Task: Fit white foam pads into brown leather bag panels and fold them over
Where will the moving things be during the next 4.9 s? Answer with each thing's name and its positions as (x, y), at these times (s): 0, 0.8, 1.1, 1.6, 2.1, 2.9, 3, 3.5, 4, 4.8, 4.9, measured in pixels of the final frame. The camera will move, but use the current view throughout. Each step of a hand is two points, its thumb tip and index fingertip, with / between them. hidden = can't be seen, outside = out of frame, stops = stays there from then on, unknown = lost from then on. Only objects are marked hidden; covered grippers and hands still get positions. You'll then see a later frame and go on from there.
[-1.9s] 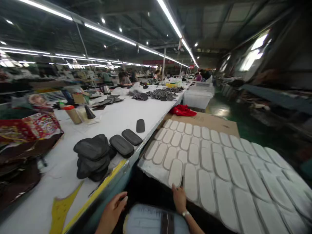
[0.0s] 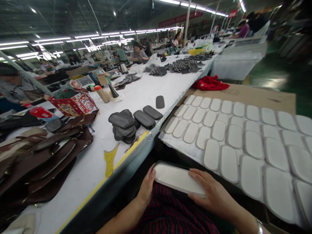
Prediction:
right hand: (192, 196)/(188, 174) (191, 196)/(187, 174) (190, 195)/(186, 174) (230, 178)/(222, 161) (216, 183)/(218, 190) (208, 187)/(208, 190) (206, 184)/(208, 190) (201, 183)/(208, 189) unknown

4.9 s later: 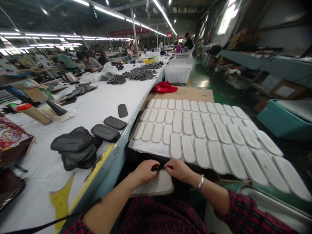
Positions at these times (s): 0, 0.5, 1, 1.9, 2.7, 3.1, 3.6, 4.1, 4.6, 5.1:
white oval foam pad: (152, 183) (151, 184) (148, 185) (146, 186) (147, 188) (147, 188) (148, 187) (143, 186) (139, 188) (143, 194)
yellow forked scraper tool: (61, 202) (61, 202) (61, 202) (61, 202) (61, 202) (61, 202) (61, 202) (61, 202) (61, 202) (55, 216)
left hand: (157, 172)/(161, 166) (158, 174)/(162, 171) (141, 175)/(148, 163) (132, 181)/(138, 174) (160, 217)/(159, 191) (159, 207)/(159, 194) (146, 186)/(145, 170) (134, 197)/(126, 174) (129, 199)/(124, 175) outside/(61, 219)
right hand: (168, 168)/(165, 171) (168, 173)/(170, 175) (161, 168)/(159, 169) (136, 172)/(140, 175) (170, 203)/(163, 184) (168, 197)/(166, 199) (167, 190)/(163, 178) (146, 202)/(142, 166) (133, 198)/(127, 166) outside/(129, 228)

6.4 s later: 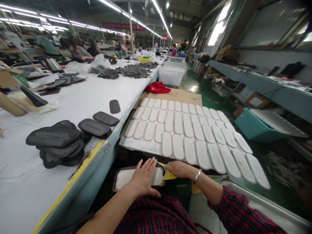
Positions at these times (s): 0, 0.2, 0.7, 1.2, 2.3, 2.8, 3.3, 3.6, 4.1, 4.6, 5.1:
yellow forked scraper tool: (176, 177) (172, 173) (170, 172) (172, 176) (172, 182) (173, 172) (179, 176) (185, 182) (172, 168) (178, 159) (164, 165)
left hand: (160, 198)/(156, 161) (162, 196)/(157, 159) (163, 190)/(157, 161) (156, 200)/(158, 164) (161, 201)/(158, 161) (158, 193)/(154, 159) (163, 187)/(159, 165) (161, 186)/(161, 167) (161, 184)/(160, 167) (157, 192)/(157, 164) (161, 195)/(160, 169)
right hand: (165, 167)/(169, 171) (163, 164)/(166, 168) (162, 162)/(166, 167) (164, 164)/(168, 171) (165, 170)/(168, 175) (169, 161)/(171, 166) (179, 167)/(175, 178) (186, 168)/(179, 173) (176, 157)/(169, 162) (179, 151)/(173, 155) (167, 153)/(160, 161)

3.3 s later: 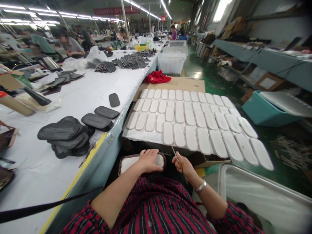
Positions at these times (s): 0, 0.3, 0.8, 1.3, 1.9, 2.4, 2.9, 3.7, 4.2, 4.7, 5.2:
white oval foam pad: (142, 163) (142, 164) (139, 165) (138, 162) (137, 165) (132, 166) (134, 166) (131, 168) (131, 174) (126, 175) (130, 173)
yellow forked scraper tool: (177, 160) (181, 165) (168, 153) (173, 144) (158, 150) (135, 152) (116, 151) (139, 155) (134, 209) (99, 210) (104, 203)
left hand: (163, 171)/(159, 152) (161, 170)/(161, 153) (161, 168)/(160, 154) (157, 175)/(157, 151) (161, 177)/(160, 155) (108, 161)/(120, 157) (112, 163)/(126, 164) (118, 165)/(125, 159) (121, 166)/(125, 159) (107, 164)/(120, 157) (119, 159)/(127, 159)
right hand: (178, 152)/(174, 162) (183, 152)/(177, 157) (174, 143)/(167, 148) (176, 136)/(170, 141) (164, 140)/(158, 147) (131, 148)/(139, 151) (117, 158)/(124, 157) (136, 152)/(142, 154) (139, 188)/(141, 186) (117, 187)/(116, 192) (118, 186)/(121, 188)

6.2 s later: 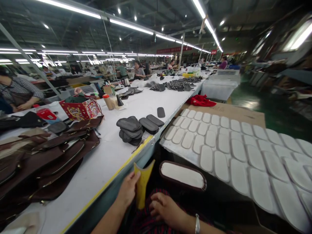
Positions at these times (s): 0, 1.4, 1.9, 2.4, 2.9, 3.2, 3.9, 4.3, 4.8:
yellow forked scraper tool: (142, 182) (111, 161) stops
brown oval leather panel: (129, 124) (129, 124) (127, 123) (119, 121) (122, 126) (169, 163) (177, 185) (180, 184) (184, 183)
left hand: (138, 171)/(142, 169) (150, 146)/(148, 140) (136, 127)/(135, 127) (115, 122)/(111, 119) (119, 127)/(115, 124) (157, 152)/(153, 153) (153, 164)/(156, 164) (159, 165)/(162, 163) (162, 164)/(164, 163)

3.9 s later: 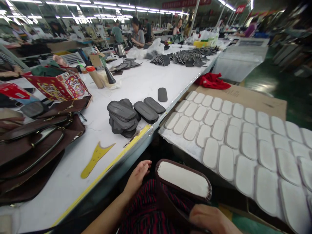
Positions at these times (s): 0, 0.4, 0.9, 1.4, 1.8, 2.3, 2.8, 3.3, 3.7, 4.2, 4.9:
brown oval leather panel: (178, 209) (183, 205) (187, 201) (191, 197) (188, 180) (184, 178) (185, 178) (184, 178) (182, 177) (181, 177) (187, 177)
left hand: (148, 168)/(151, 166) (156, 168)/(159, 162) (159, 166)/(162, 162) (156, 179)/(165, 184) (161, 171)/(157, 178) (159, 170)/(155, 177) (160, 170)/(155, 177) (160, 169)/(154, 177) (161, 169)/(153, 177) (159, 170)/(152, 176) (197, 202)/(207, 199)

